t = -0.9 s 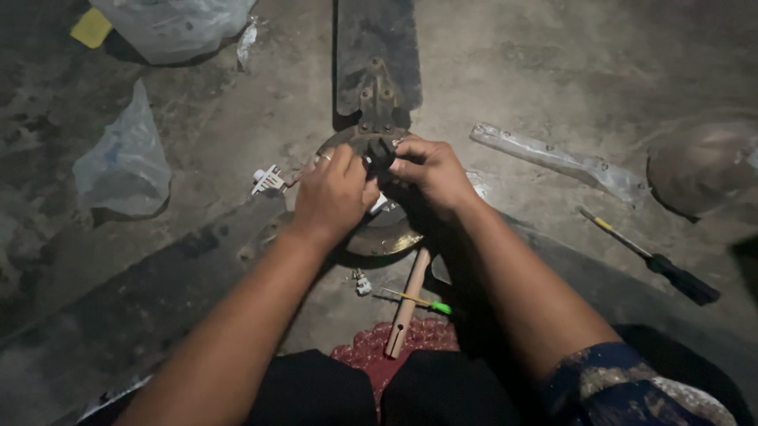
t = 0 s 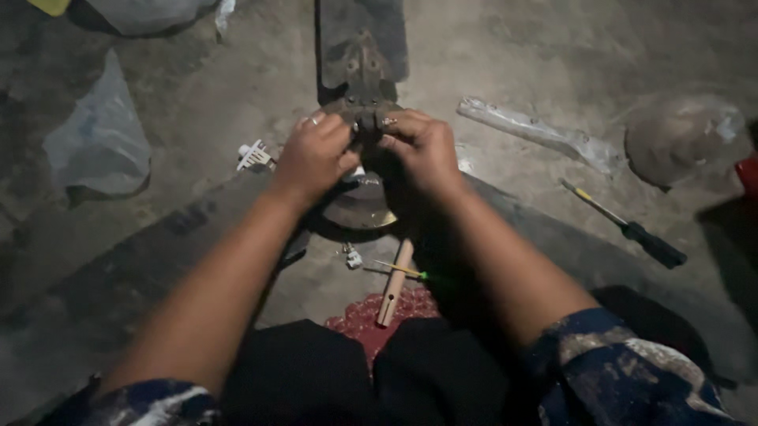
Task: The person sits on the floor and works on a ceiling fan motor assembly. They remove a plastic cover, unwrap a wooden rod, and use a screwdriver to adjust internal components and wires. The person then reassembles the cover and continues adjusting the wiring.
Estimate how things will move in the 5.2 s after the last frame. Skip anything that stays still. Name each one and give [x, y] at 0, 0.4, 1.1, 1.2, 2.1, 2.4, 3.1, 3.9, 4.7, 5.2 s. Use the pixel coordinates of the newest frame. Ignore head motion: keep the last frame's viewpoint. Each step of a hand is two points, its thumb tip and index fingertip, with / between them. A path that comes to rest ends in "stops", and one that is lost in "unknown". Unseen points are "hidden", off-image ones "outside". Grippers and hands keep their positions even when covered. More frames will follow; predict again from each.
black fan shackle with bolt: [368, 125] [364, 143] [362, 142] [360, 142] [372, 146] [376, 142] [383, 139] [387, 139] [382, 134] [380, 137]
left hand: [359, 160]/[347, 145] [344, 156]/[350, 136] [342, 161]/[344, 151] [338, 158]/[344, 150] [356, 171]/[347, 159] [361, 172]/[351, 160] [363, 169]/[357, 147] [364, 167]/[359, 145] [361, 171]/[354, 143] [363, 168]/[355, 140]
right hand: [385, 145]/[384, 131] [380, 158]/[383, 143] [378, 164]/[378, 149] [376, 162]/[378, 148] [388, 166]/[390, 154] [403, 162]/[388, 148] [393, 159]/[393, 146] [398, 153]/[387, 140] [393, 149]/[384, 139] [390, 152]/[379, 137]

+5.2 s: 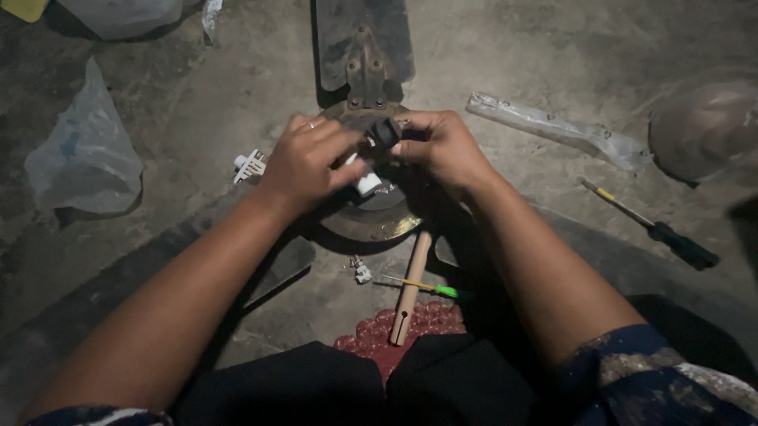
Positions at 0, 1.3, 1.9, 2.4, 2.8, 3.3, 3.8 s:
left hand: [366, 168]/[357, 138] [361, 165]/[352, 151] [359, 163]/[350, 151] [356, 162]/[348, 154] stops

